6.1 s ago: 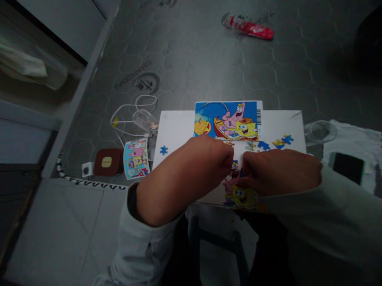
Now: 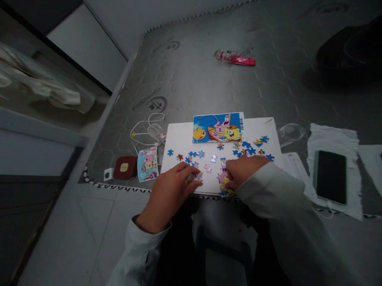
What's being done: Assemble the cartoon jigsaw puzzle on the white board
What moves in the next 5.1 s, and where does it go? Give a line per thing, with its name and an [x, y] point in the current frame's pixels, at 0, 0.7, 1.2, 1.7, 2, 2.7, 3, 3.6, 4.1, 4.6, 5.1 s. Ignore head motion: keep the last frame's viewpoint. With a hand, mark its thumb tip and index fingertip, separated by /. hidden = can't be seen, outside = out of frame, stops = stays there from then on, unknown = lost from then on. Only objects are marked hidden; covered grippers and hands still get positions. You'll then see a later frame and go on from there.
pink jigsaw puzzle piece: [198, 176] [208, 182] [209, 183] [208, 180] [210, 180] [212, 181] [212, 181] [211, 180] [211, 179] [209, 181] [210, 177]
left hand: [199, 182]/[199, 175] [209, 192]/[207, 178] [209, 190]/[209, 179] [206, 186]/[208, 176] [210, 187]/[211, 176] [211, 187]/[212, 178] [211, 185]/[212, 178] [212, 183]/[212, 177] [212, 183]/[210, 176] [204, 185]/[212, 176] [209, 183]/[208, 173]

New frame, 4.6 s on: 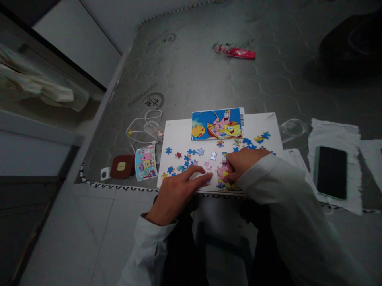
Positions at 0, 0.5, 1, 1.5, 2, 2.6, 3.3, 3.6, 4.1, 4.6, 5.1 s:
left hand: [203, 183]/[212, 174] [208, 181]/[208, 171] [211, 180]/[207, 172] [213, 179]/[203, 177] [209, 182]/[208, 176] [206, 181]/[207, 176] [205, 181]/[204, 173] [208, 183]/[208, 171] [209, 180]/[207, 168] stops

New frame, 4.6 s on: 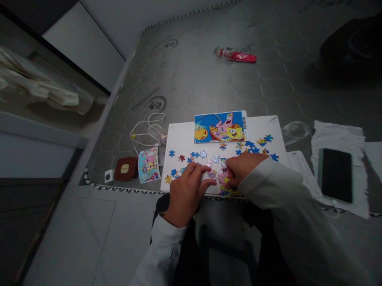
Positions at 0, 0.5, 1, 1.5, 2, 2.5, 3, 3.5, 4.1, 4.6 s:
left hand: [214, 181]/[209, 171] [214, 181]/[208, 171] [215, 180]/[209, 169] [216, 181]/[210, 170] [216, 182]/[210, 171] [216, 181]/[211, 171] [215, 182]/[211, 172] [210, 181]/[210, 173] [214, 181]/[214, 180] [215, 180]/[214, 180]
right hand: [230, 184]/[233, 177] [229, 184]/[234, 177] [228, 184]/[234, 177] [226, 182]/[234, 175] [223, 174]/[231, 171] stops

